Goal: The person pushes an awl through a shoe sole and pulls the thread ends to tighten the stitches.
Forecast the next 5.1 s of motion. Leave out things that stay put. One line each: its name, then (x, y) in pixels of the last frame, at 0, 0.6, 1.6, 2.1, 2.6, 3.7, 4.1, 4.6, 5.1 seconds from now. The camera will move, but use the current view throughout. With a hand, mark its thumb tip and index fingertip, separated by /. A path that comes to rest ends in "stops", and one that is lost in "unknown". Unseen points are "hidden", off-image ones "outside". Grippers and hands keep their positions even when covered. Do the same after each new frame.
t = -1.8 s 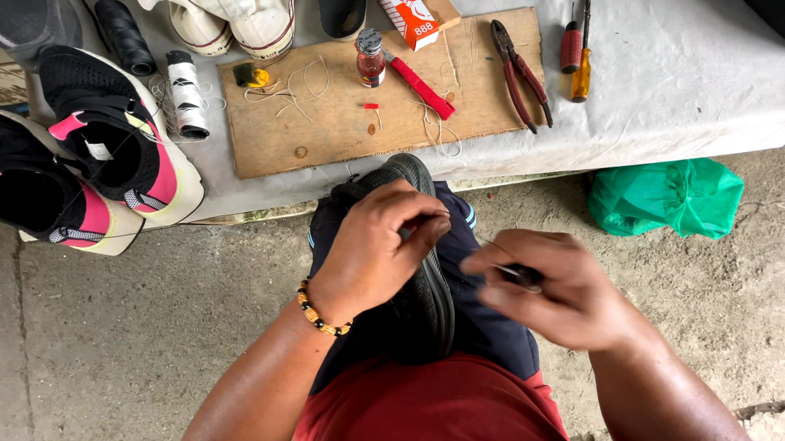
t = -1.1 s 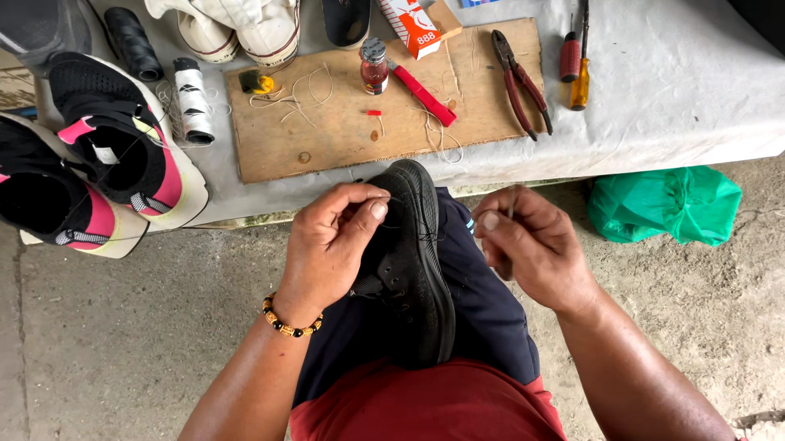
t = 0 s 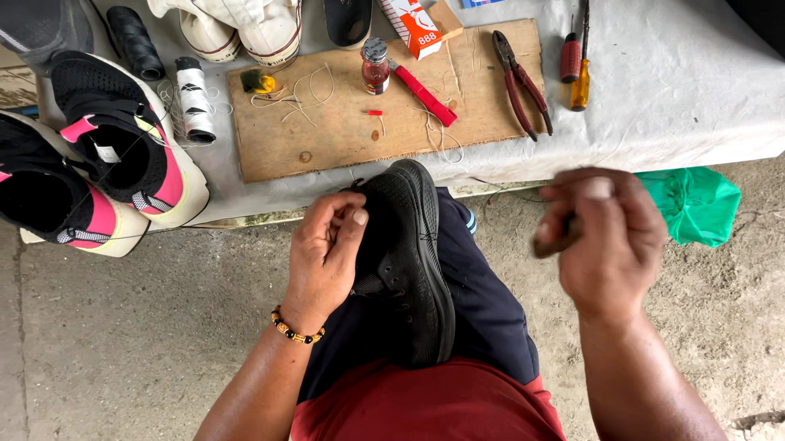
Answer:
stitching awl with dark handle: (562, 233) (464, 237) (437, 238) (486, 243) (450, 268) (451, 270) (444, 262) stops
thin black thread: (429, 234) hidden hidden hidden (450, 238) (450, 238) (450, 238) (450, 238) (406, 242)
left hand: (362, 213)/(365, 203) (374, 248)/(362, 255) (364, 234)/(337, 247) (378, 238)/(383, 244) (405, 271)/(407, 250) (401, 279)/(401, 259) (399, 279)/(402, 255) (398, 279)/(402, 258) (341, 267)/(337, 264)
right hand: (589, 183)/(564, 185) (453, 240)/(456, 250) (408, 257)/(436, 253) (490, 213)/(490, 202) (460, 281)/(441, 253) (465, 280)/(447, 263) (467, 271)/(433, 250) (444, 275)/(416, 252) (451, 262)/(430, 247)

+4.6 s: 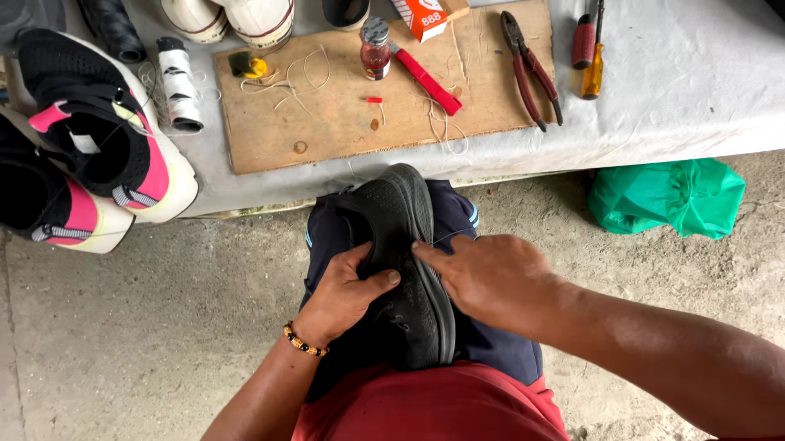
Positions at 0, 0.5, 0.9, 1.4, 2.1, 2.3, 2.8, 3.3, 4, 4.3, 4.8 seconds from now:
stitching awl with dark handle: (444, 256) (443, 253) (439, 251) (438, 251) (466, 282) (463, 254) (453, 245) (459, 256) (634, 306) (487, 255) (465, 239)
thin black thread: (451, 234) (406, 239) (363, 243) (404, 238) (450, 233) (454, 233) (431, 245) (429, 250) (702, 259) (497, 220) (463, 243)
left hand: (398, 275)/(402, 252) (339, 262)/(334, 258) (323, 241)/(337, 236) (372, 263)/(397, 250) (379, 251)/(372, 256) (360, 242)/(353, 250) (325, 228)/(317, 223) (349, 232)/(346, 222) (459, 236)/(462, 233) (488, 235)/(492, 224) (366, 247)/(382, 242)
right hand: (446, 272)/(417, 247) (453, 257)/(432, 242) (433, 255)/(441, 249) (431, 251)/(436, 246) (458, 263)/(451, 288) (466, 251)/(454, 274) (459, 243)/(447, 240) (462, 258)/(451, 256) (671, 336)/(606, 304) (452, 256)/(445, 236) (442, 253)/(455, 237)

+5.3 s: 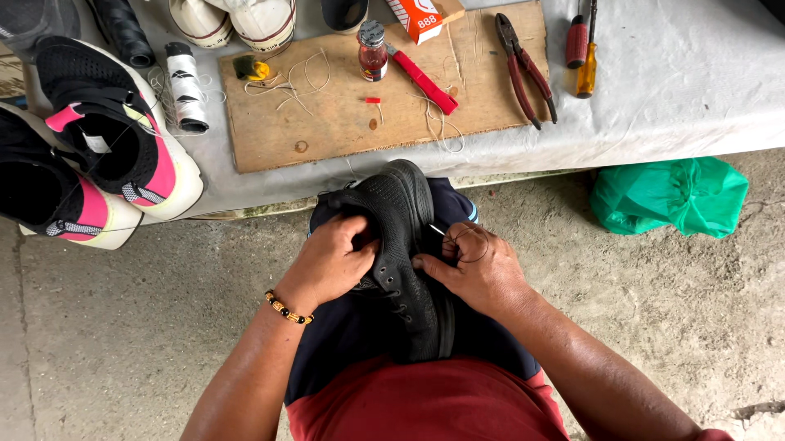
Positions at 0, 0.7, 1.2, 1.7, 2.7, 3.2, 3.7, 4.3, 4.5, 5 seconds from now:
stitching awl with dark handle: (449, 238) (441, 242) (482, 231) (463, 233) (452, 263) (450, 264) (443, 256) (449, 252) (443, 251) (436, 252)
thin black thread: (471, 247) (459, 249) (484, 208) (474, 215) (452, 230) (452, 230) (452, 230) hidden hidden hidden
left hand: (382, 243)/(367, 249) (359, 233)/(339, 244) (353, 221)/(347, 225) (384, 245)/(380, 235) (397, 274)/(402, 260) (397, 275)/(404, 260) (397, 281)/(405, 259) (372, 235)/(375, 219) (374, 254)/(376, 251) (370, 248)/(387, 241)
right hand: (421, 259)/(449, 258) (418, 259)/(447, 264) (460, 216)/(464, 204) (454, 257)/(456, 223) (464, 273)/(443, 253) (467, 273)/(442, 254) (458, 270)/(422, 245) (462, 256)/(427, 238) (452, 258)/(429, 241) (434, 252)/(436, 248)

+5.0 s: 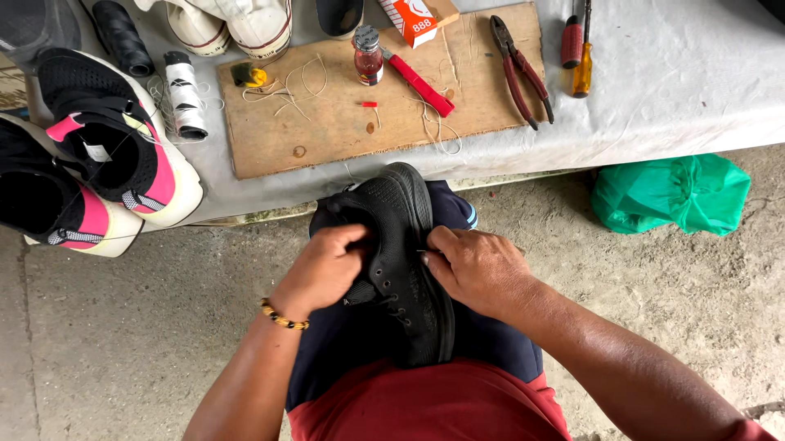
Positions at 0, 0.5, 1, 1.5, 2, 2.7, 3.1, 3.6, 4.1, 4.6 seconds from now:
stitching awl with dark handle: (435, 254) (462, 247) (453, 254) (446, 243) (452, 253) (514, 289) (450, 253) (554, 246) (455, 254) (454, 253)
thin black thread: hidden hidden (448, 234) (424, 245) (425, 252) (426, 242) (427, 234) (479, 208) hidden hidden
left hand: (370, 251)/(386, 244) (384, 259)/(391, 257) (378, 247)/(370, 255) (341, 231)/(329, 241) (355, 237)/(345, 223) (444, 222)/(442, 216) (439, 227)/(448, 216) (406, 237)/(410, 205) (369, 245)/(374, 231) (364, 254)/(361, 252)
right hand: (433, 253)/(435, 250) (430, 252)/(472, 250) (456, 250)/(449, 279) (457, 245)/(445, 240) (455, 251)/(446, 251) (479, 312)/(455, 289) (428, 250)/(444, 255) (490, 223)/(495, 218) (448, 247)/(436, 233) (447, 260)/(447, 261)

